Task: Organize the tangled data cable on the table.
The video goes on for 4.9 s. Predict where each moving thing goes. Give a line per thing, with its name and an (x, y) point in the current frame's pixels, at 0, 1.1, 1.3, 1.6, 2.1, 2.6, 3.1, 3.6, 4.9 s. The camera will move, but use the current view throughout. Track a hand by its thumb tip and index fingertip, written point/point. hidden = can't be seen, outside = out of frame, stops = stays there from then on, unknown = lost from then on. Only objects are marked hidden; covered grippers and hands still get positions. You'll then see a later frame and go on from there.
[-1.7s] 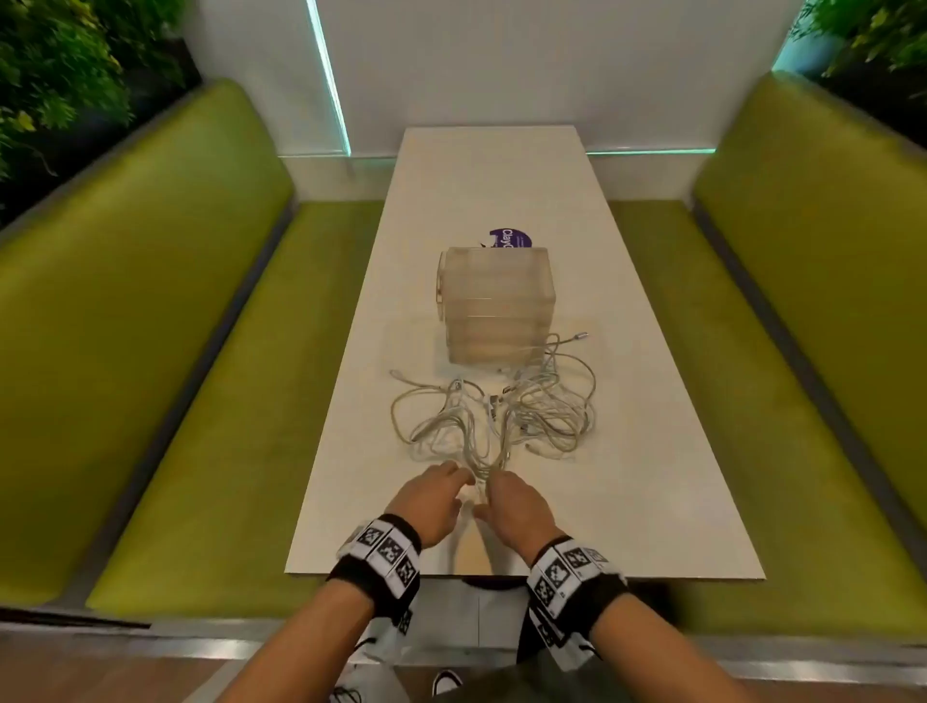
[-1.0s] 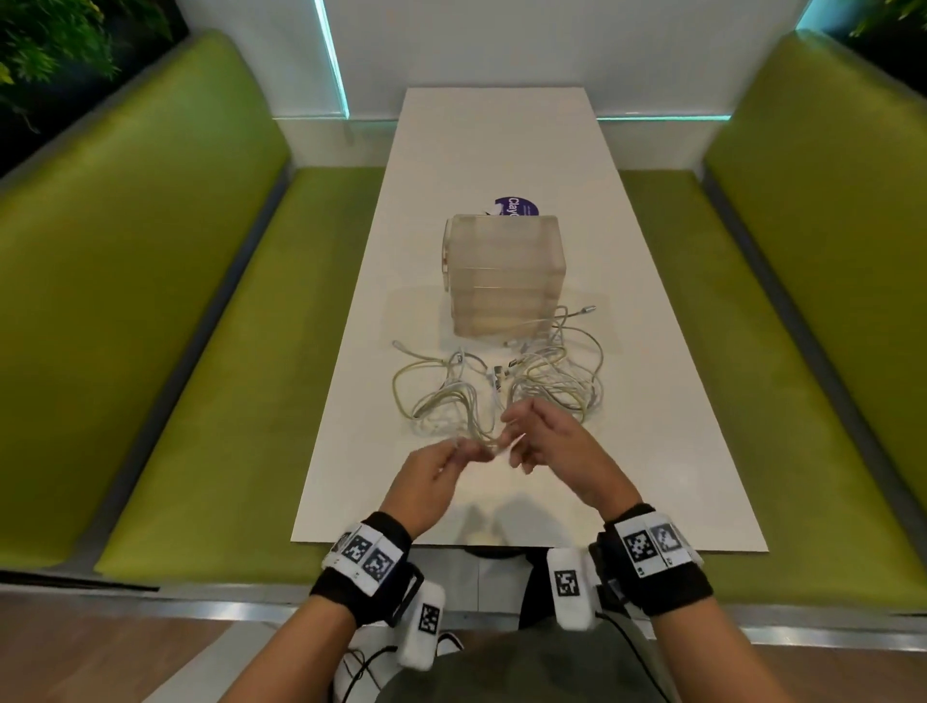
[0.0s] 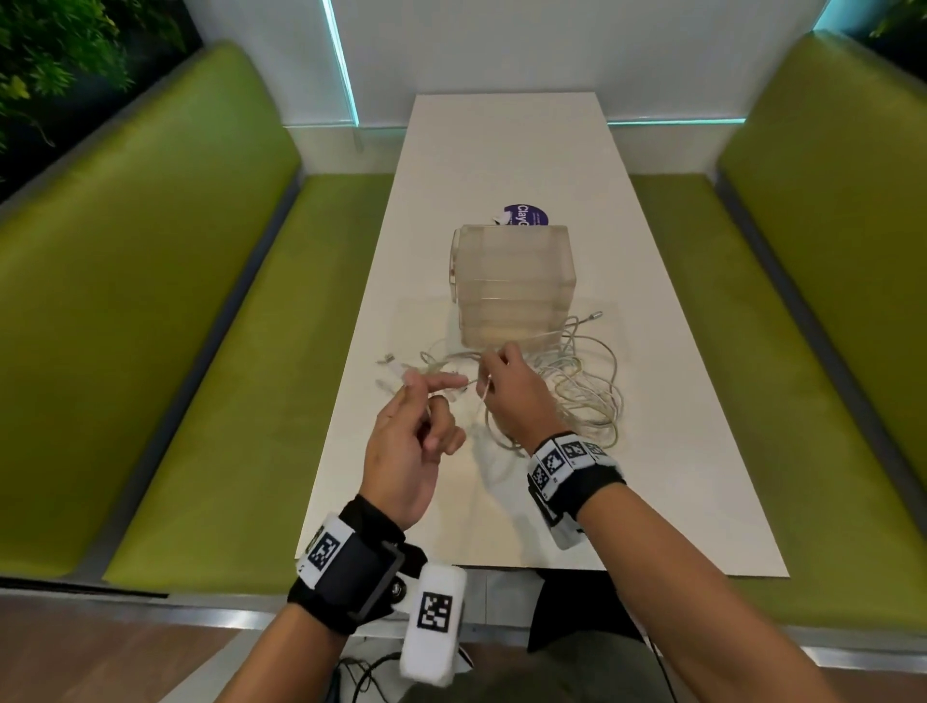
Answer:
tangle of white and beige cables: (558, 384) (552, 389) (557, 387) (559, 376) (547, 380) (537, 378) (521, 380) stops
left hand: (413, 373)/(465, 385) (466, 383)/(489, 398) (444, 363)/(458, 390) (392, 311)/(409, 340) (503, 376)/(492, 413) (469, 377)/(462, 394) (399, 338)/(411, 349) (534, 427)/(511, 411) (530, 421)/(527, 411)
right hand: (482, 383)/(485, 381) (473, 409)/(488, 414) (475, 418)/(487, 411) (495, 403)/(500, 392) (481, 417)/(493, 410) (490, 423)/(499, 408) (507, 406)/(509, 404) (520, 425)/(503, 403) (522, 419)/(507, 396)

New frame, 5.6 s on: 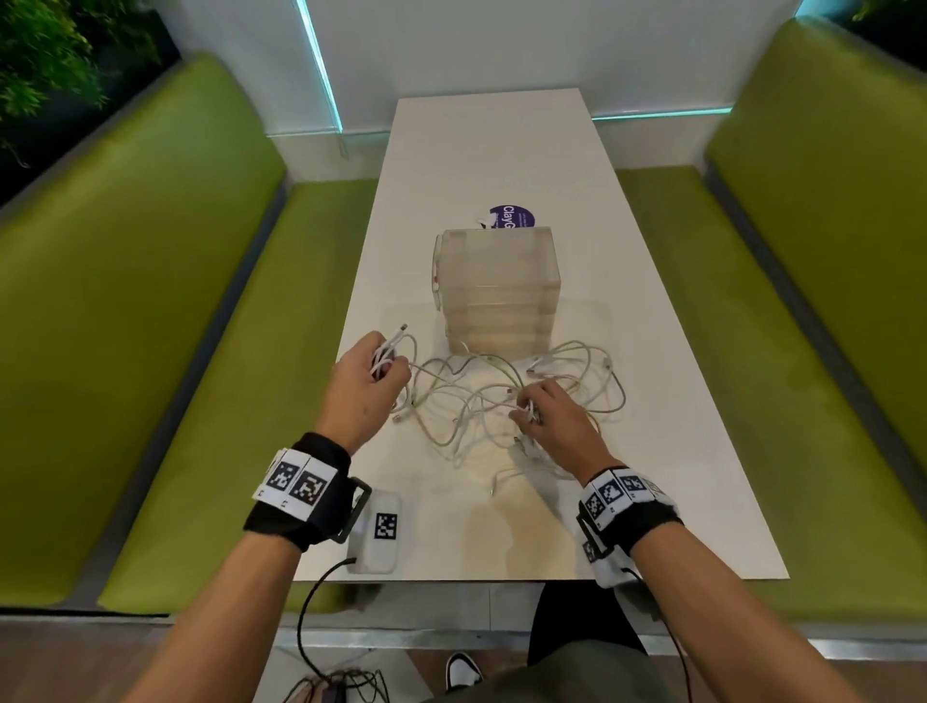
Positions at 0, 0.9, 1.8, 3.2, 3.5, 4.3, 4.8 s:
tangle of white and beige cables: (507, 391) (516, 389) (516, 413) (516, 413) (516, 413) (517, 394) (512, 409)
bunch of white data cables: (388, 357) (315, 357) (438, 525) (425, 535) (405, 524) (484, 482) (392, 461)
left hand: (405, 358)/(385, 372) (324, 359)/(321, 369) (466, 531)/(456, 540) (370, 445)/(395, 456) (398, 444)/(408, 456) (485, 435)/(508, 431) (340, 364)/(362, 375)
right hand: (512, 414)/(519, 408) (516, 430)/(520, 397) (448, 560)/(435, 486) (472, 583)/(459, 573) (526, 483)/(496, 469) (491, 451)/(493, 461) (544, 433)/(540, 456)

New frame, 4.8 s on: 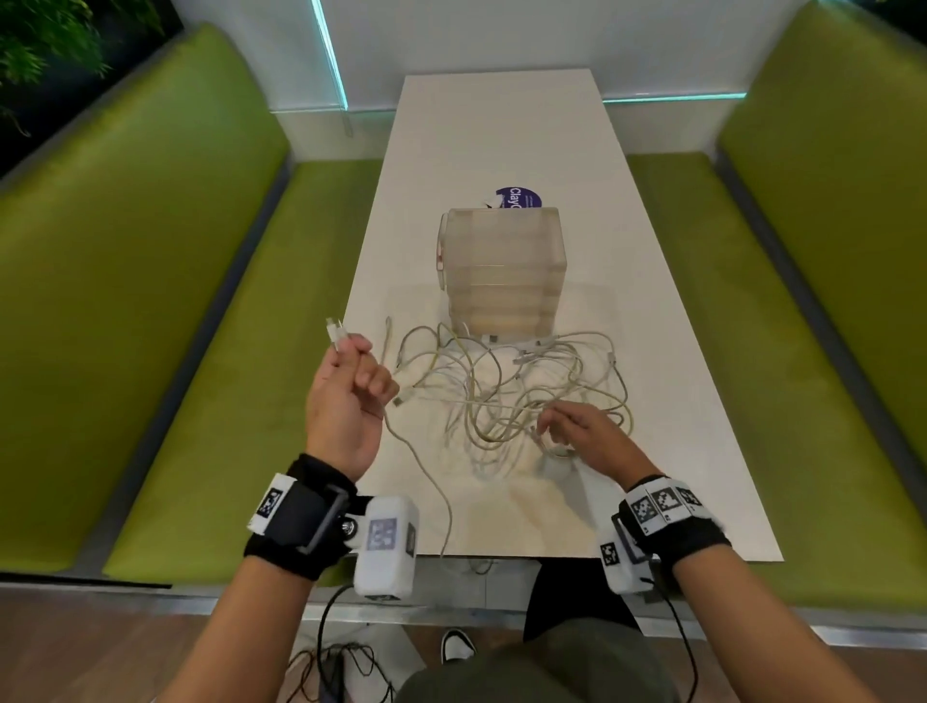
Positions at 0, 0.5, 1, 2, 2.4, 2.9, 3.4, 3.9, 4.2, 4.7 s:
tangle of white and beige cables: (514, 388) (527, 375) (515, 388) (514, 381) (512, 378) (514, 394) (514, 394) (514, 394) (514, 390) (496, 372)
bunch of white data cables: (394, 435) (480, 461) (435, 441) (437, 451) (429, 468) (401, 462) (385, 465) (401, 469) (416, 472) (474, 458)
left hand: (344, 337)/(366, 349) (507, 387)/(511, 403) (421, 355)/(443, 355) (462, 373)/(455, 403) (466, 404)/(466, 429) (388, 371)/(415, 384) (375, 363)/(410, 386) (388, 370)/(425, 403) (423, 400)/(438, 405) (483, 398)/(509, 402)
right hand: (545, 414)/(540, 436) (505, 422)/(497, 443) (520, 414)/(515, 429) (527, 407)/(521, 406) (515, 426)/(504, 394) (478, 508)/(475, 522) (484, 546)/(483, 524) (515, 468)/(507, 456) (537, 468)/(536, 466) (500, 407)/(513, 392)

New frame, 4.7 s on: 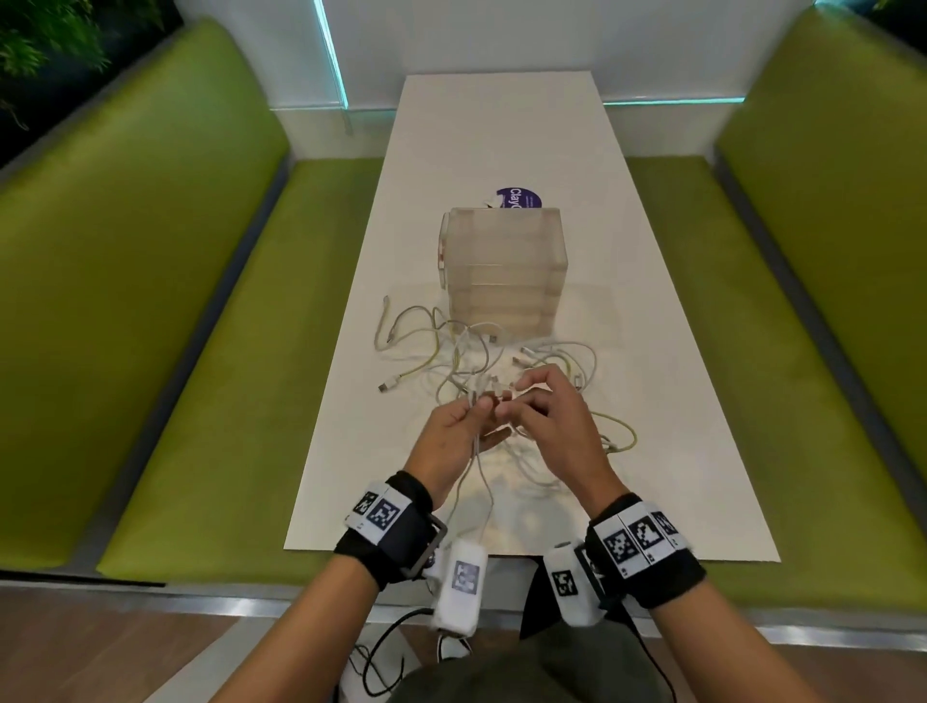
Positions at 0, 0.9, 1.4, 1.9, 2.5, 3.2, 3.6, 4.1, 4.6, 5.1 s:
tangle of white and beige cables: (500, 370) (503, 386) (507, 378) (507, 383) (507, 379) (502, 402) (497, 399) (512, 408) stops
bunch of white data cables: (475, 457) (429, 439) (469, 450) (430, 441) (467, 447) (436, 470) (453, 472) (418, 475) (422, 475) (427, 470)
left hand: (485, 396)/(511, 401) (419, 342)/(443, 360) (499, 385)/(500, 398) (436, 350)/(443, 365) (486, 380)/(493, 388) (469, 441)/(472, 464) (468, 477)/(470, 482) (434, 387)/(433, 412) (431, 384)/(436, 413) (440, 399)/(429, 407)
right hand: (501, 405)/(515, 391) (533, 408)/(526, 431) (504, 396)/(504, 414) (526, 413)/(514, 424) (492, 405)/(501, 419) (504, 445)/(487, 369) (491, 465)/(482, 455) (480, 587)/(473, 569) (471, 553)/(469, 528) (533, 382)/(526, 379)

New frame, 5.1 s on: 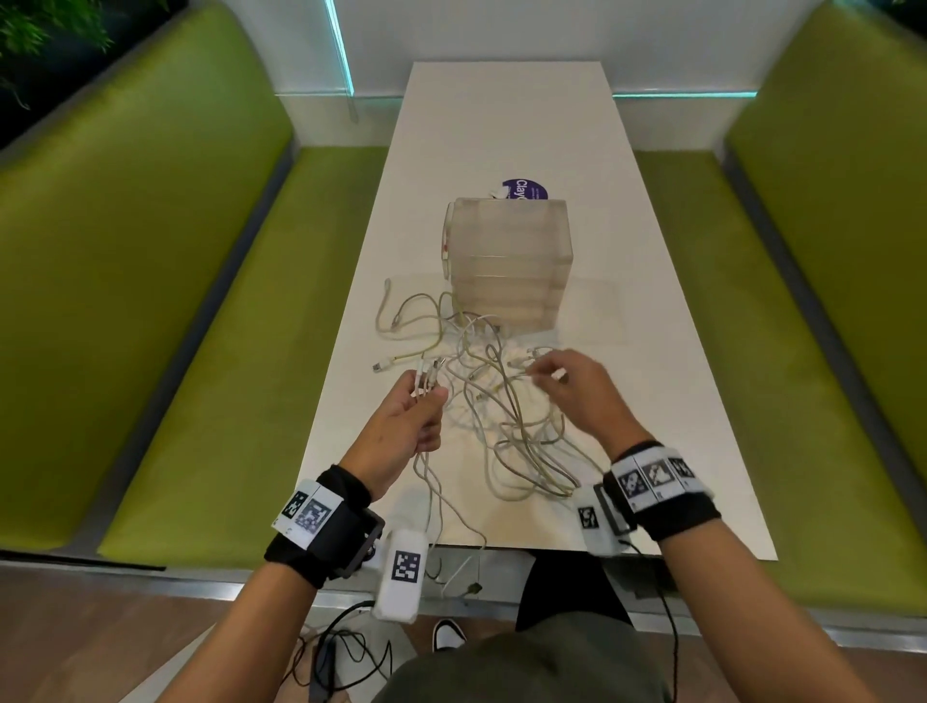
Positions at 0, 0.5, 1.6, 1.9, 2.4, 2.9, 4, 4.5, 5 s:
tangle of white and beige cables: (507, 399) (507, 397) (507, 378) (494, 386) (485, 395) (488, 383) stops
bunch of white data cables: (426, 461) (423, 461) (448, 443) (432, 437) (437, 446) (445, 439) (463, 433) (400, 424) (460, 432)
left hand: (440, 390)/(429, 398) (434, 388)/(443, 401) (448, 370)/(470, 364) (411, 347)/(429, 356) (433, 367)/(456, 375) (464, 357)/(459, 389) (487, 392)/(499, 388) (389, 348)/(405, 362) (489, 399)/(484, 401)
right hand: (535, 375)/(528, 372) (567, 336)/(565, 360) (473, 411)/(470, 423) (473, 447)/(481, 467) (506, 388)/(493, 414) (482, 415)/(485, 436) (483, 394)/(471, 396) (525, 401)/(521, 412) (496, 390)/(481, 399)

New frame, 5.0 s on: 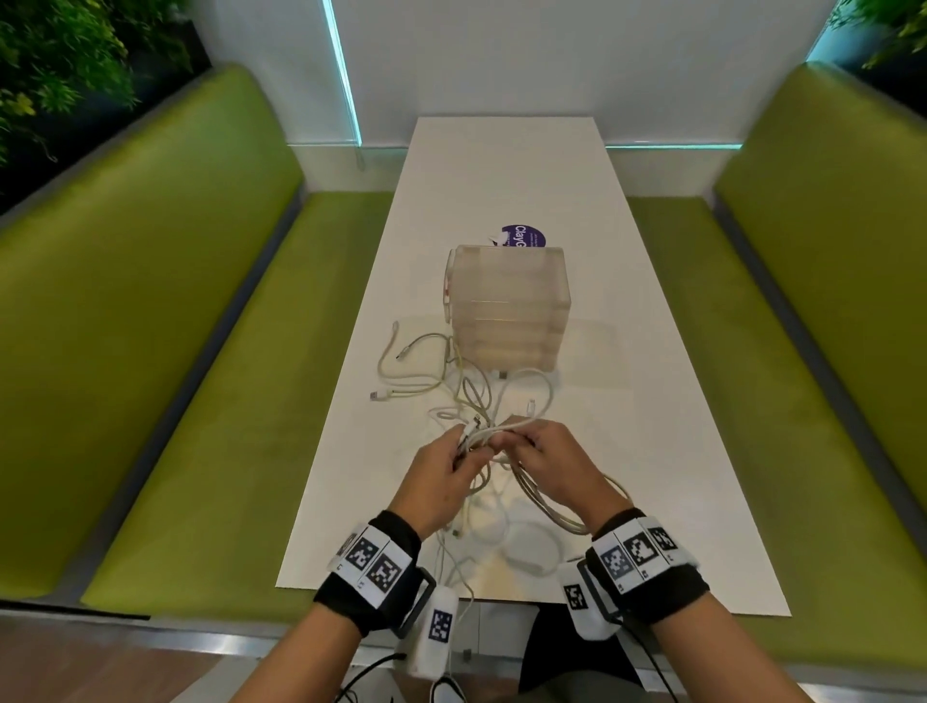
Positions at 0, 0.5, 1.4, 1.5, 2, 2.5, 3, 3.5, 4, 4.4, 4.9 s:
tangle of white and beige cables: (492, 428) (487, 428) (499, 441) (502, 443) (522, 469) stops
bunch of white data cables: (461, 478) (402, 437) (450, 482) (454, 479) (401, 509) (394, 508) (402, 506) (410, 500) (407, 511) (417, 504) (448, 503)
left hand: (490, 445)/(484, 447) (400, 372)/(404, 397) (472, 477)/(461, 496) (478, 469)/(468, 492) (410, 408)/(434, 415) (400, 402)/(422, 412) (411, 404)/(432, 417) (393, 404)/(415, 418) (420, 401)/(442, 416) (407, 409)/(427, 425) (479, 463)/(478, 451)
right hand: (496, 436)/(481, 444) (539, 449)/(538, 459) (498, 412)/(510, 372) (503, 417)/(492, 388) (506, 527)/(463, 516) (486, 655)/(500, 628) (450, 554)/(434, 547) (542, 464)/(521, 462) (483, 540)/(446, 561) (525, 462)/(502, 462) (514, 429)/(494, 438)

